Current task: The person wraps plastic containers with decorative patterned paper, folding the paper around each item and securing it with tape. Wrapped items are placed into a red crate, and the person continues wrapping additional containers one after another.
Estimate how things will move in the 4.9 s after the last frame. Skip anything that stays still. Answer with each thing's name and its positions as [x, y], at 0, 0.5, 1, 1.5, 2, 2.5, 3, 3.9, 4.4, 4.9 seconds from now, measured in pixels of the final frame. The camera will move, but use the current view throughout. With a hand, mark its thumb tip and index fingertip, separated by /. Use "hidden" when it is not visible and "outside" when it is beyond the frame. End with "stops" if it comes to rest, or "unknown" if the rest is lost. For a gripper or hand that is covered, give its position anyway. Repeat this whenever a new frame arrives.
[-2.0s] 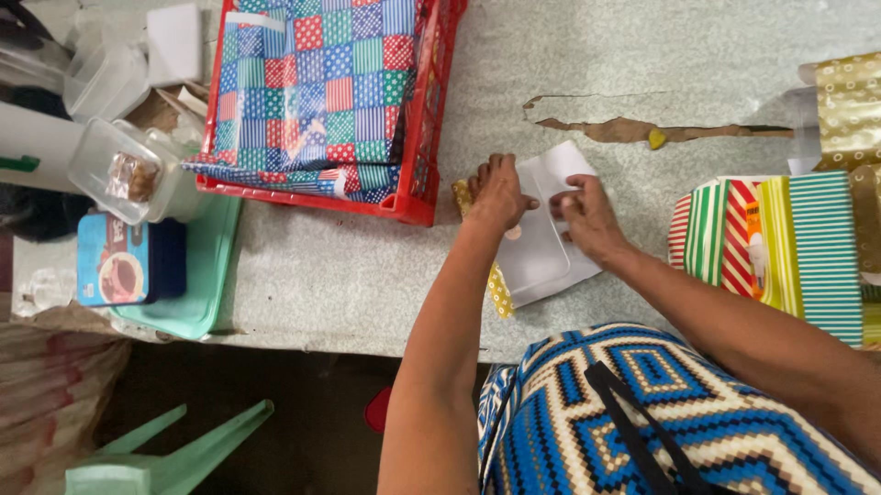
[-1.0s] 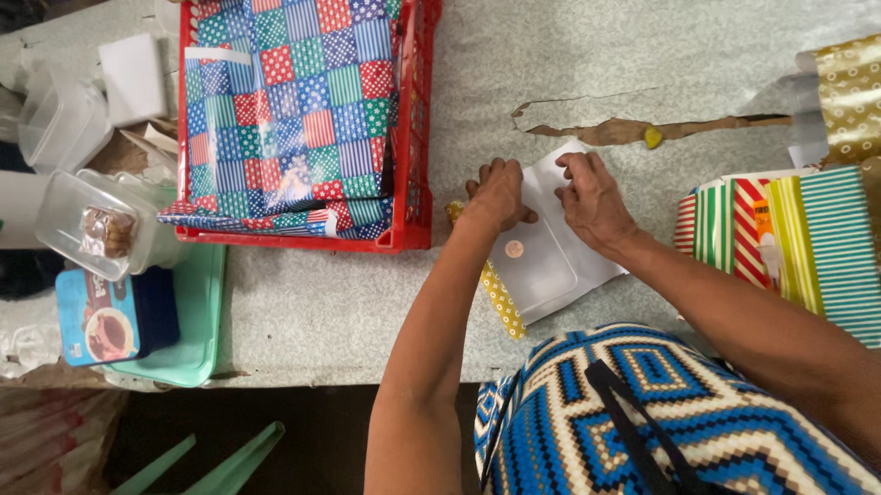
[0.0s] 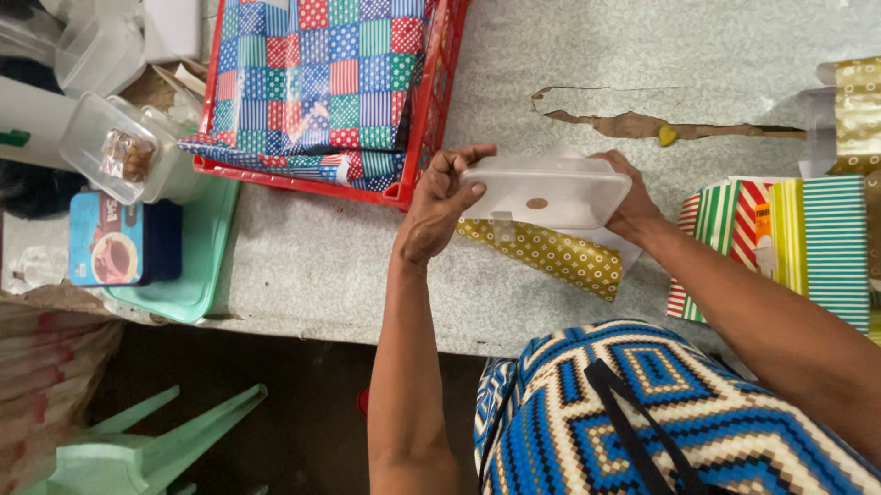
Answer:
clear rectangular plastic container: [542, 193] [535, 196] [544, 215] [606, 115] [614, 125] stops
gold dotted wrapping paper piece with white back: [553, 245] [551, 250] [539, 266] [551, 228] [495, 236] [509, 234] [507, 235] [508, 263] [511, 261] [521, 269]
left hand: [484, 188]/[469, 170] [482, 201]/[462, 187] [499, 208]/[484, 189] [542, 120]/[522, 112] [529, 167]/[512, 147] [488, 249]/[442, 238] [468, 246]/[416, 229] [421, 280]/[432, 279] [474, 247]/[459, 233] [491, 247]/[486, 234]
right hand: [591, 166]/[587, 162] [568, 249]/[543, 232] [565, 290]/[521, 252] [538, 287]/[497, 256] [516, 267]/[499, 236] [512, 254]/[518, 218] [519, 253]/[515, 245] [539, 216]/[536, 174] [555, 238]/[573, 229] [530, 215]/[539, 196]

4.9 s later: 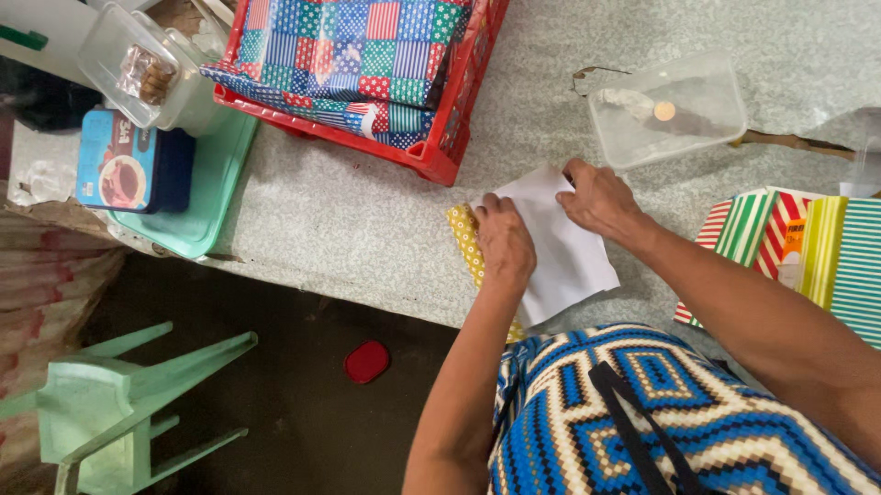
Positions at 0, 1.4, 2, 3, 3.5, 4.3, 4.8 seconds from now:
gold dotted wrapping paper piece with white back: [540, 252] [528, 258] [523, 256] [525, 256] [523, 263] [523, 254] [531, 265]
left hand: [512, 225]/[509, 211] [504, 202]/[491, 182] [506, 192]/[494, 170] [504, 189]/[494, 167] [505, 193]/[490, 166] [499, 187]/[483, 164] [504, 178]/[482, 166]
right hand: [558, 197]/[569, 179] [572, 282]/[563, 253] [569, 287]/[557, 237] [563, 288]/[546, 225] [547, 273]/[529, 190] [624, 334]/[588, 273] [524, 252]/[529, 190]

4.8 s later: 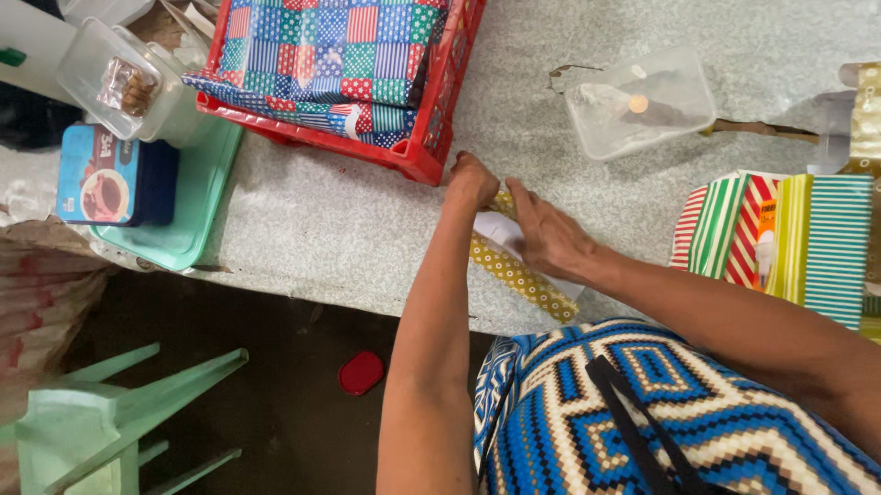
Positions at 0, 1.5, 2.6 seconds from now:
gold dotted wrapping paper piece with white back: [518, 258] [549, 237] [547, 242]
left hand: [488, 176]/[467, 165] [537, 171]/[533, 176] [497, 195]/[472, 190]
right hand: [510, 245]/[511, 184] [542, 166]/[545, 176] [567, 173]/[568, 170]

